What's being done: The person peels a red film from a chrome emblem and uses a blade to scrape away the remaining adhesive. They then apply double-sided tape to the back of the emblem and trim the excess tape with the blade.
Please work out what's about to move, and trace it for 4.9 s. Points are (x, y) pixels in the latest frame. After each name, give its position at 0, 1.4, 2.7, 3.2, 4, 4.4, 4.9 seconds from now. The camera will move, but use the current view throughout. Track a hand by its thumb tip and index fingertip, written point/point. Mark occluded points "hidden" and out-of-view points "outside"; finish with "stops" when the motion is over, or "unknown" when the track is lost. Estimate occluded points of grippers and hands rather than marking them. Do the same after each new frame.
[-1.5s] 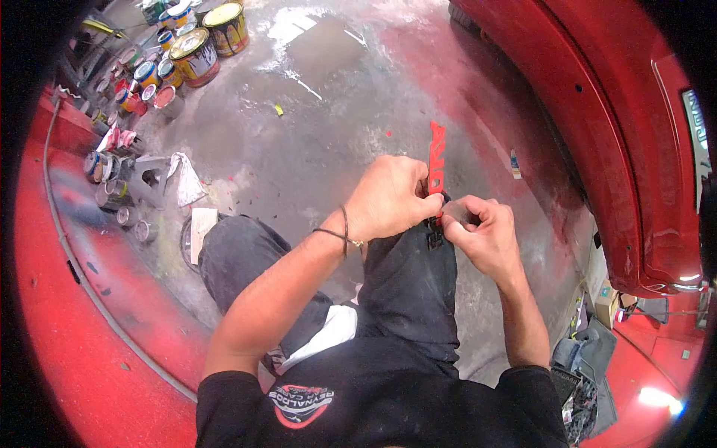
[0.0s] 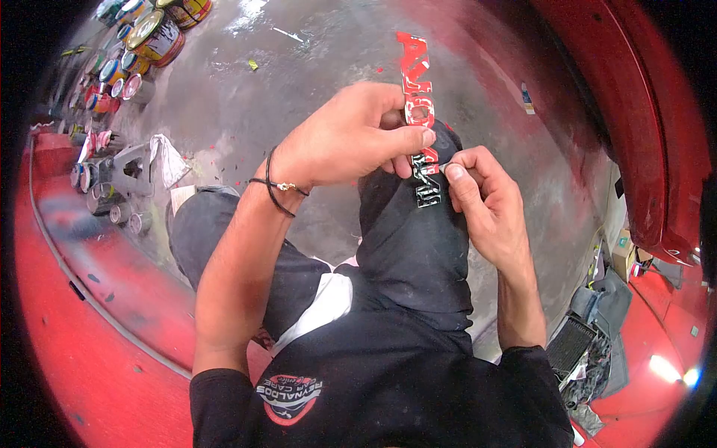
small metal cutter blade: (445, 169) (452, 179) (456, 190) stops
left hand: (435, 140)/(426, 139) (430, 139)/(428, 133) (438, 150)/(432, 155) stops
right hand: (453, 168)/(452, 178) (439, 174)/(451, 180) (459, 202)/(459, 194) stops

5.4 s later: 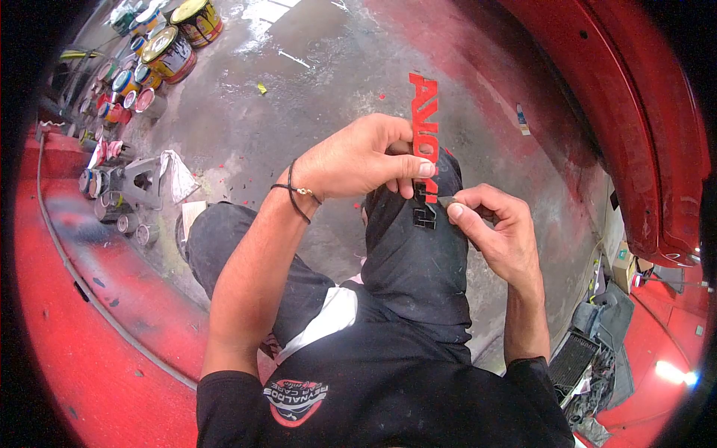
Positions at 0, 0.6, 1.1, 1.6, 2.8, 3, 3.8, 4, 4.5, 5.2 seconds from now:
chrome letter emblem with red film: (426, 150) (425, 150) (426, 149) (429, 151) (431, 150) (430, 151) (425, 146) (424, 145) (424, 141) (395, 106)
small metal cutter blade: (451, 203) (451, 203) (450, 203) (448, 200) (460, 196) (455, 192) (472, 196) (466, 188) (455, 193) (464, 148)
left hand: (434, 170)/(433, 172) (435, 170)/(432, 171) (435, 170)/(431, 172) (437, 171)/(436, 170) (438, 171)/(436, 169) (439, 171)/(436, 169) (430, 160)/(419, 160) (429, 157)/(413, 163) (428, 156)/(412, 162) (412, 115)/(407, 122)
right hand: (454, 211)/(453, 207) (454, 211)/(454, 209) (453, 211)/(453, 208) (452, 207)/(452, 201) (467, 204)/(464, 190) (468, 196)/(463, 188) (452, 195)/(452, 182) (449, 192)/(451, 178) (448, 203)/(450, 183) (503, 175)/(498, 178)

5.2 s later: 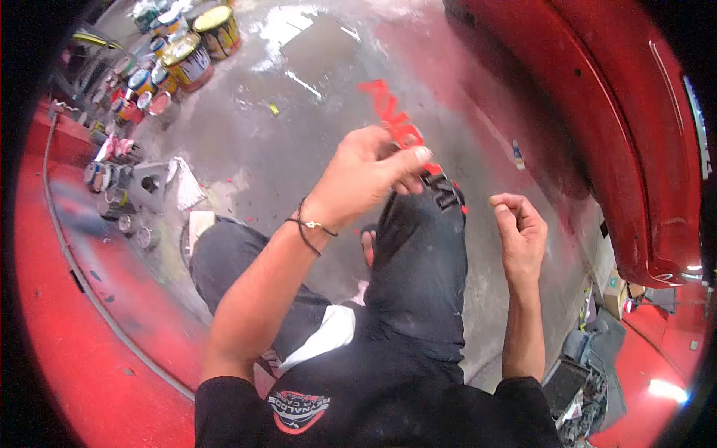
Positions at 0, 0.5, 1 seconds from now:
chrome letter emblem with red film: (410, 141) (312, 101) (310, 139)
small metal cutter blade: (467, 181) (478, 132) (438, 128)
left hand: (425, 151)/(419, 156) (337, 101)/(332, 87) (342, 133)/(342, 116)
right hand: (498, 205)/(493, 207) (433, 135)/(444, 103) (416, 136)/(402, 106)

